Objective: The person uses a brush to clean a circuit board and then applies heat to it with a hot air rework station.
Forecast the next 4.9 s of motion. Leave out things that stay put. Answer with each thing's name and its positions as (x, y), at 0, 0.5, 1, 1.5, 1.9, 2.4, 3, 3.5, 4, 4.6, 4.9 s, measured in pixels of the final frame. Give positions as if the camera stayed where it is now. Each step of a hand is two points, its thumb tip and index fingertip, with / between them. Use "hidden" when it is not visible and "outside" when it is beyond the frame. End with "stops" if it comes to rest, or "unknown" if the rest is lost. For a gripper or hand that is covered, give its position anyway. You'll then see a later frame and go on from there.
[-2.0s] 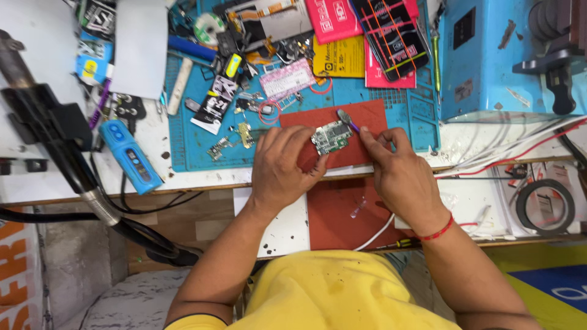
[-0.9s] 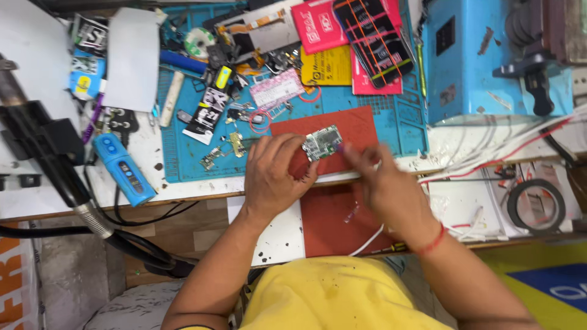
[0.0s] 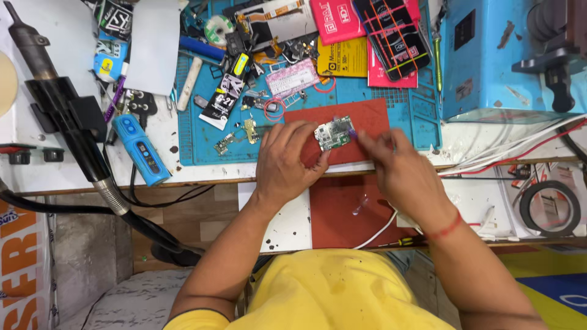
purple and teal toothbrush: (360, 140) (367, 139) (356, 149) (357, 150) (362, 142) (341, 150) (365, 128) (358, 144) (359, 141) (346, 147) (355, 130)
right hand: (377, 158)/(359, 131) (381, 165)/(366, 134) (364, 173)/(349, 139) (372, 176)/(356, 145) (372, 177)/(359, 135) (368, 174)/(341, 143) (384, 155)/(367, 122) (379, 173)/(359, 141) (371, 158)/(354, 134) (369, 169)/(347, 144) (370, 149)/(353, 124)

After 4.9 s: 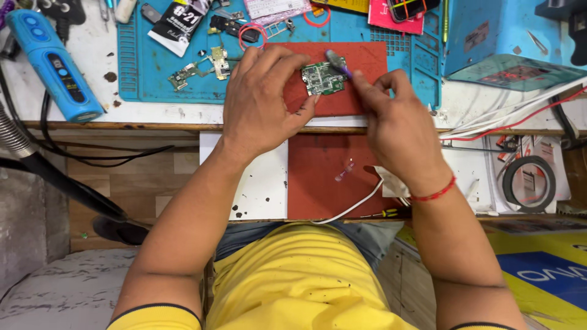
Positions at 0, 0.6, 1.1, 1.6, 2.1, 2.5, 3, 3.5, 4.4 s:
purple and teal toothbrush: (356, 81) (340, 111) (338, 109) (344, 110) (348, 102) (349, 98) (356, 105) (345, 111) (361, 100)
small green circuit board: (324, 78) (330, 75) (332, 72) stops
left hand: (312, 99)/(305, 61) (317, 103)/(309, 59) (318, 102)/(310, 60) (319, 102)/(314, 62) (320, 101)/(313, 61) stops
right hand: (371, 105)/(355, 72) (366, 146)/(340, 112) (370, 148)/(341, 110) (370, 143)/(343, 107) (372, 134)/(348, 100) (361, 152)/(350, 96) (375, 138)/(356, 101) (365, 151)/(344, 106) (389, 139)/(361, 91)

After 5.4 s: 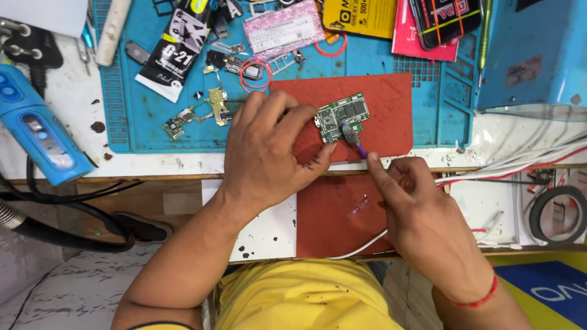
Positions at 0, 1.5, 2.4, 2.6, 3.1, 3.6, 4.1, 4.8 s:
purple and teal toothbrush: (370, 160) (369, 145) (358, 149) (356, 153) (382, 130) (382, 119) (370, 135) (368, 139)
small green circuit board: (341, 116) (354, 119) (349, 123) (349, 122) (345, 127) (344, 130) (346, 124) (342, 128)
right hand: (389, 195)/(366, 154) (381, 178)/(370, 134) (381, 188)/(361, 152) (386, 193)/(358, 153) (404, 159)/(385, 125) (402, 152)/(378, 108) (404, 173)/(370, 133) (401, 176)/(370, 137)

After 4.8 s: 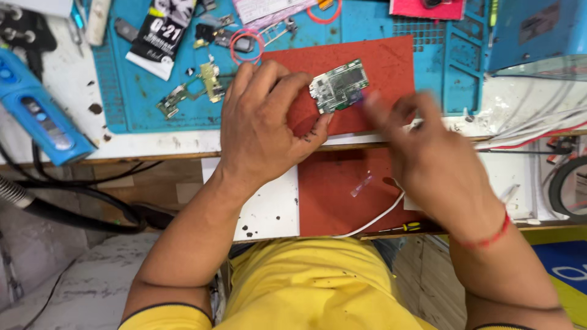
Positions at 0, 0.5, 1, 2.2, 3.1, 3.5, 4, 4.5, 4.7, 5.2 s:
purple and teal toothbrush: (371, 105) (359, 123) (372, 115) (376, 150) (371, 176) stops
black hot air gun with hose: hidden hidden outside outside (266, 220) (192, 118) (213, 126) (225, 123) stops
small green circuit board: (338, 86) (345, 85) (349, 81) (325, 107) (325, 107) (326, 115) (337, 104) (331, 89) (328, 85) (331, 96)
left hand: (324, 116)/(308, 81) (330, 120)/(313, 82) (329, 113)/(312, 77) outside (295, 235)/(279, 155) (206, 77)/(234, 82) (224, 89)/(245, 89) (242, 83)/(259, 85) (245, 85)/(261, 85) (242, 82)/(258, 84)
right hand: (405, 141)/(372, 101) (388, 164)/(360, 123) (409, 160)/(383, 109) (382, 178)/(367, 158) (316, 195)/(339, 134) (337, 141)/(343, 76) (360, 118)/(351, 73) (359, 100)/(346, 64) (356, 100)/(345, 63) (359, 102)/(347, 69)

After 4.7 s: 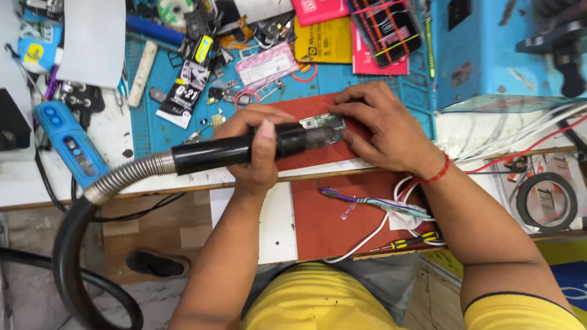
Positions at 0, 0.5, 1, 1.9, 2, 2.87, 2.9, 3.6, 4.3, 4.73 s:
black hot air gun with hose: (252, 148) (253, 149) (242, 147) (227, 144) (236, 146) (243, 148) (241, 147) (247, 143) (245, 146) (242, 145)
small green circuit board: (322, 126) (325, 134) (322, 134) (317, 138) (317, 138) (321, 137) (321, 137) (325, 135) stops
left hand: (264, 127)/(274, 128) (261, 126)/(271, 128) (256, 128)/(268, 129) (250, 120)/(260, 124) (252, 122)/(262, 125) (255, 126)/(266, 129) (255, 126)/(265, 129) (258, 123)/(268, 127) stops

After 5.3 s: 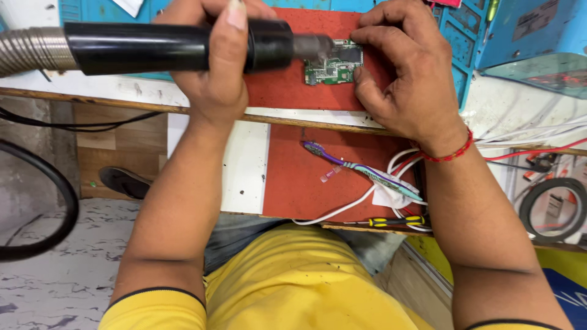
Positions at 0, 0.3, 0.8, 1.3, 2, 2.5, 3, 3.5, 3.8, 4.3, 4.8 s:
black hot air gun with hose: (194, 49) (200, 48) (218, 63) (216, 43) (190, 56) (203, 55) (198, 51) (202, 46) (209, 44) (210, 53) (200, 52)
small green circuit board: (333, 62) (336, 54) (336, 64) (343, 49) (332, 66) (335, 68) (337, 61) (338, 62) (339, 59) (335, 62) (343, 57)
left hand: (240, 24)/(253, 33) (236, 17)/(254, 25) (247, 30)/(258, 37) (237, 9)/(252, 24) (225, 29)/(243, 34) (243, 23)/(256, 34) (241, 20)/(256, 32) (238, 17)/(253, 29) (237, 9)/(255, 22) (250, 21)/(259, 35) (235, 14)/(249, 29)
right hand: (366, 73)/(362, 43) (371, 68)/(364, 36) (367, 70)/(367, 38) (375, 63)/(369, 20) (365, 77)/(360, 46) (368, 74)/(364, 44) (370, 70)/(366, 40) (368, 70)/(366, 41) (369, 67)/(370, 35) (366, 70)/(364, 39) (371, 64)/(368, 33)

